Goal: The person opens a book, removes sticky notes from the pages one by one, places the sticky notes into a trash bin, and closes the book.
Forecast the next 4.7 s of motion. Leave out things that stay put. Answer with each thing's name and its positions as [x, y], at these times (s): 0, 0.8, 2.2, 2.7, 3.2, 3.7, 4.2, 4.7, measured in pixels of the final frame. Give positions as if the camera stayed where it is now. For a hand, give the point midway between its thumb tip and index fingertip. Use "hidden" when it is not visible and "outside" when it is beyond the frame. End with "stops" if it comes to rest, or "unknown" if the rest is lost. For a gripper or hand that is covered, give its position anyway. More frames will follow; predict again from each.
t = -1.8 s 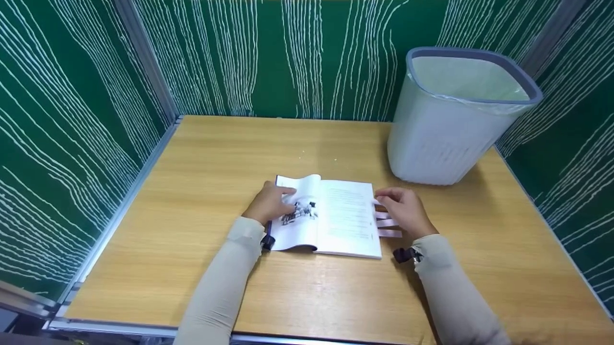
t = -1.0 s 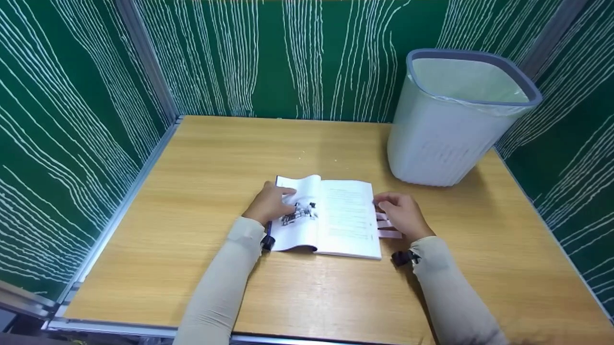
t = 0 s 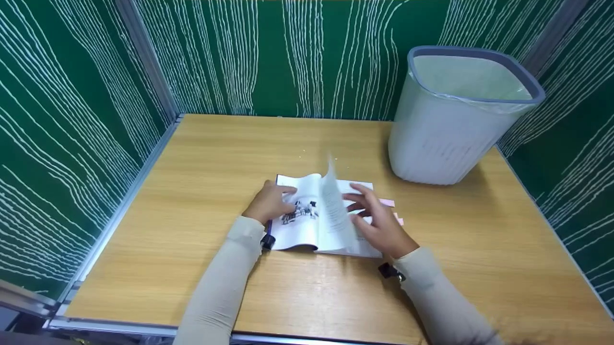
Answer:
green square sticky note: hidden [347, 226] [347, 226] [351, 224] [352, 222] [349, 217] [350, 214] [350, 212]
left hand: [308, 198] [309, 185] [302, 195] stops
right hand: [362, 199] [336, 228] [362, 223] [363, 223] [364, 220] [368, 214] [371, 210] [373, 209]

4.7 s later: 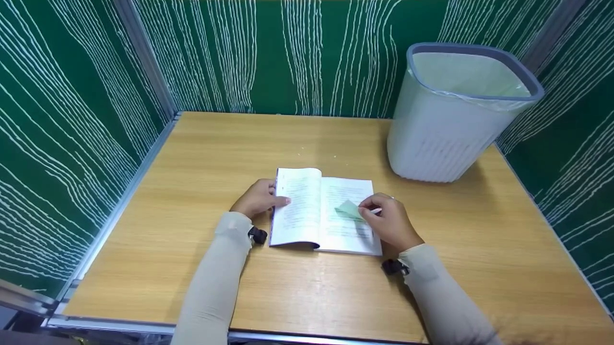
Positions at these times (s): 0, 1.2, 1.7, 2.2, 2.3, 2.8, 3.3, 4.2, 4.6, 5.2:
green square sticky note: [349, 210] [351, 208] [352, 207] [353, 205] [353, 205] [356, 203] [359, 201] [361, 198] stops
right hand: [371, 207] [374, 204] [376, 204] [377, 202] [378, 201] [380, 199] [382, 198] [385, 194] [387, 193] [389, 191]

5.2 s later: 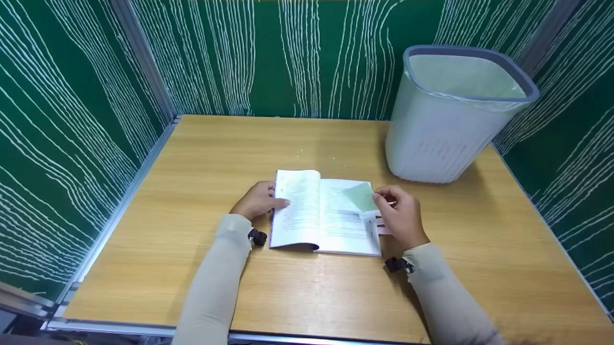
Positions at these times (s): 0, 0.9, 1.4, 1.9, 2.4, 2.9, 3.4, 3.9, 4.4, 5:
green square sticky note: [362, 196] [369, 182] [374, 170] [381, 158] [386, 149] [392, 138] [402, 124] [413, 111] [424, 95] [437, 81]
right hand: [387, 192] [396, 175] [402, 164] [409, 153] [416, 143] [423, 131] [435, 117] [445, 105] [455, 90] [466, 79]

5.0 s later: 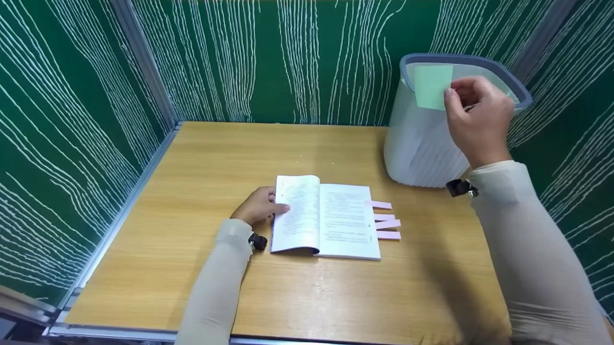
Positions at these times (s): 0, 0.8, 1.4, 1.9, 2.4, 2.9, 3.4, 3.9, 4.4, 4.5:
green square sticky note: [433, 87] [445, 74] [455, 75] [457, 78] [457, 78] [458, 77] hidden hidden hidden hidden
right hand: [461, 85] [471, 69] [477, 71] [478, 74] [480, 73] [480, 72] [478, 73] [472, 77] [459, 91] [457, 94]

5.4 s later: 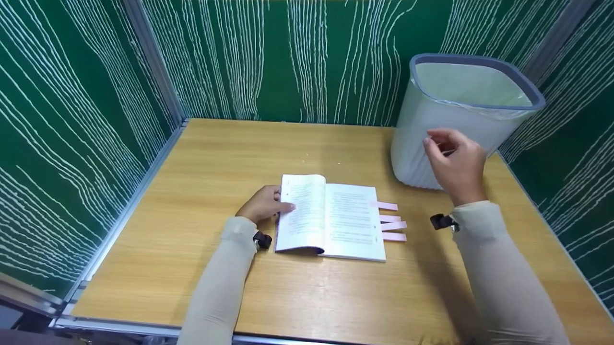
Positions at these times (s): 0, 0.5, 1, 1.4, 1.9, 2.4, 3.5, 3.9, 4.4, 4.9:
right hand: [439, 134] [431, 152] [421, 170] [412, 182] [410, 190] [410, 195] [407, 201] stops

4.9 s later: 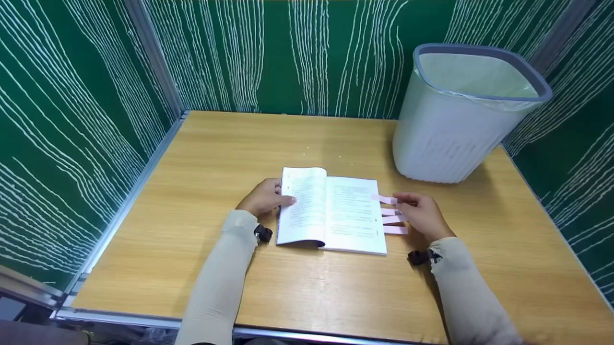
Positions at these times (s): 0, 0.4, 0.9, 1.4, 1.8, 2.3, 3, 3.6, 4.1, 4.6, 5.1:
pink sticky note strip: [388, 199] [387, 196] [388, 197] [388, 195] [388, 195] [389, 194] [389, 192] [388, 188] [393, 178] [400, 165] [408, 149]
right hand: [407, 198] [409, 198] [411, 196] [411, 195] [412, 195] [412, 195] [416, 192] [415, 188] [420, 178] [427, 167] [436, 150]

